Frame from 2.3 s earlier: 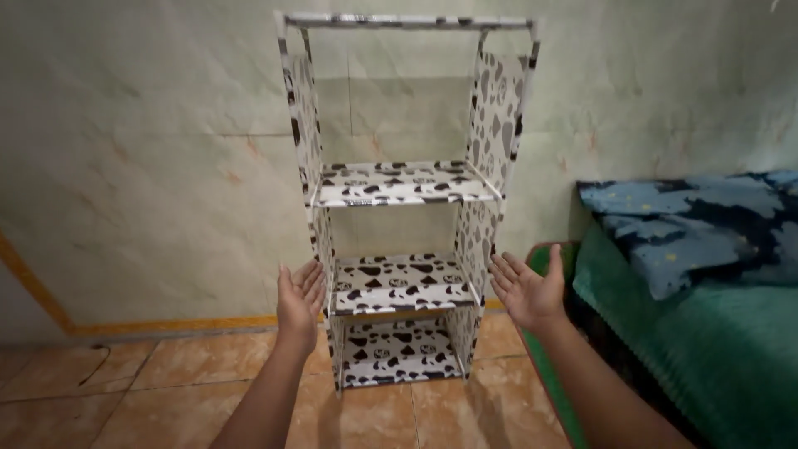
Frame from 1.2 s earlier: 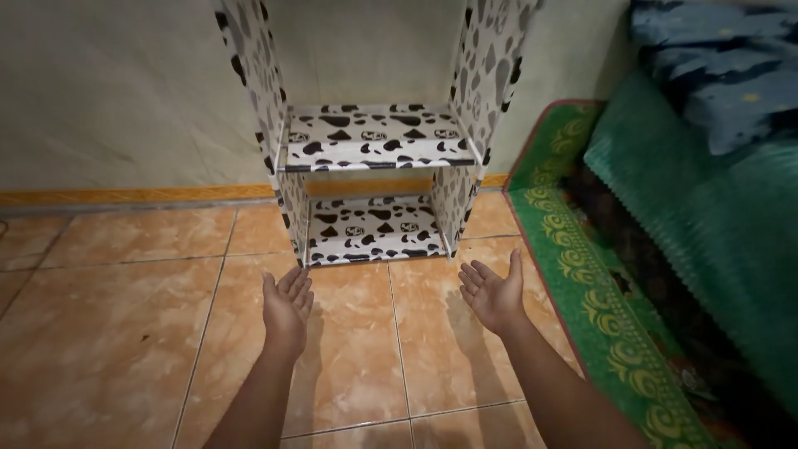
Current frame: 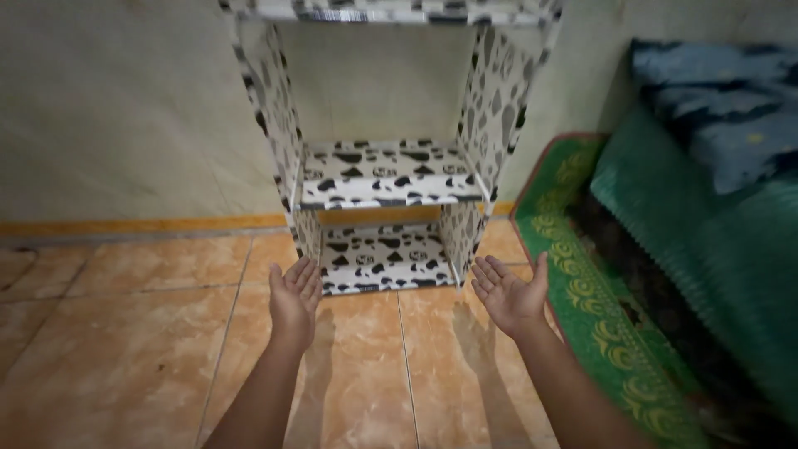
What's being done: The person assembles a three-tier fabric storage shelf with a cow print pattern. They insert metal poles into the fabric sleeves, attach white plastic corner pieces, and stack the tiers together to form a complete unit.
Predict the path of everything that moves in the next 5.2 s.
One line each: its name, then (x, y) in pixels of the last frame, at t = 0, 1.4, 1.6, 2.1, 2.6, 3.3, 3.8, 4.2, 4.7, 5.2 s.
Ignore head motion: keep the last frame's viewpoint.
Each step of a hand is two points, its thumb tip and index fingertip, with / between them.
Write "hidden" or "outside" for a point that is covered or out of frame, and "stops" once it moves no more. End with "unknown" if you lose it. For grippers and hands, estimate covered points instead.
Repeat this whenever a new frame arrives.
cow print fabric shelf: (389, 125) (389, 125) (389, 125) (455, 78) (453, 90) (501, 101) (500, 63) outside outside outside

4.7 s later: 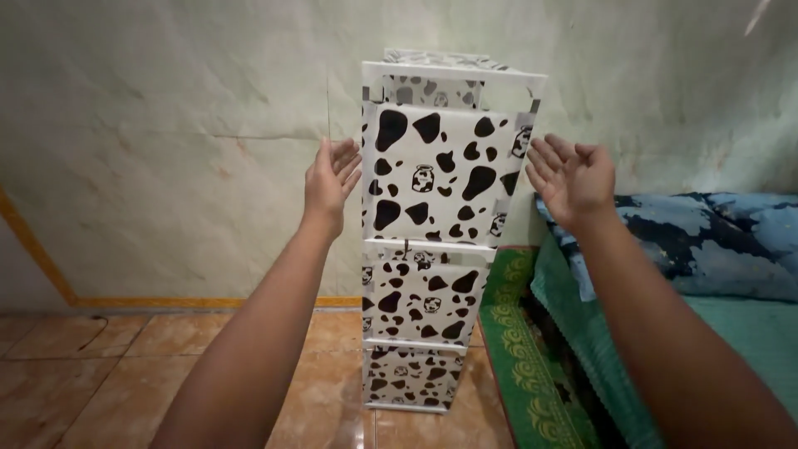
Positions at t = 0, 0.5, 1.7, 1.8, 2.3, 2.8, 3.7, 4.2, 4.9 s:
cow print fabric shelf: (430, 249) (430, 249) (430, 249) (430, 249) (430, 249) (449, 244) (401, 247) (418, 245) (411, 240)
left hand: (322, 144)/(351, 144) (324, 201)/(350, 198) (340, 351)/(355, 355) (342, 355)/(356, 359) (361, 281)/(365, 273) (404, 208)/(402, 199) (404, 226)/(396, 206) (311, 215)/(303, 198) (311, 212)/(306, 203)
right hand: (578, 145)/(546, 135) (560, 223)/(530, 206) (506, 389)/(488, 381) (508, 393)/(490, 385) (476, 336)/(474, 321) (404, 254)/(466, 231) (488, 257)/(496, 252) (509, 244)/(520, 232) (490, 232)/(529, 211)

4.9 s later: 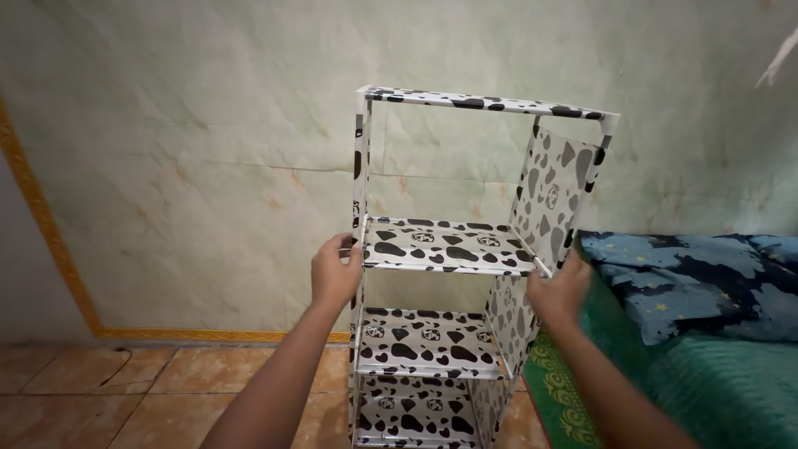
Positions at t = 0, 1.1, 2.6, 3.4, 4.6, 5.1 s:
cow print fabric shelf: (455, 277) (469, 290) (465, 281) (463, 292) stops
left hand: (357, 246)/(352, 237) (394, 234)/(376, 223) (403, 232)/(405, 236) (370, 172)/(384, 167) (373, 412)/(389, 409) (407, 320)/(422, 330)
right hand: (531, 271)/(572, 251) (450, 299)/(456, 274) (528, 270)/(544, 257) (619, 180)/(575, 175) (546, 436)/(519, 435) (540, 337)/(520, 342)

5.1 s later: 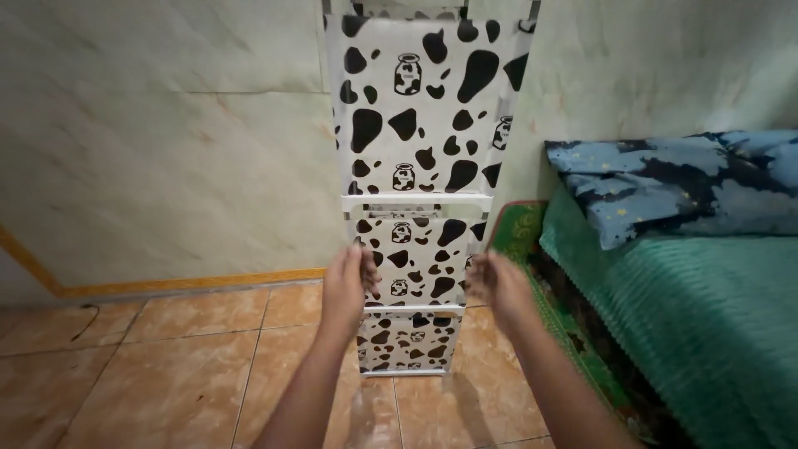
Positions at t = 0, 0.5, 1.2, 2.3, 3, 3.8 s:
cow print fabric shelf: (416, 203) (416, 203) (426, 215) (388, 186) (388, 190) (382, 185)
left hand: (353, 247)/(371, 257) (282, 142)/(312, 206) (386, 153)/(374, 151) (319, 202)/(275, 185) (308, 199)/(291, 190) (310, 174)/(325, 228)
right hand: (494, 251)/(475, 258) (599, 140)/(548, 209) (383, 245)/(449, 202) (473, 181)/(483, 166) (482, 191)/(482, 188) (506, 167)/(494, 216)

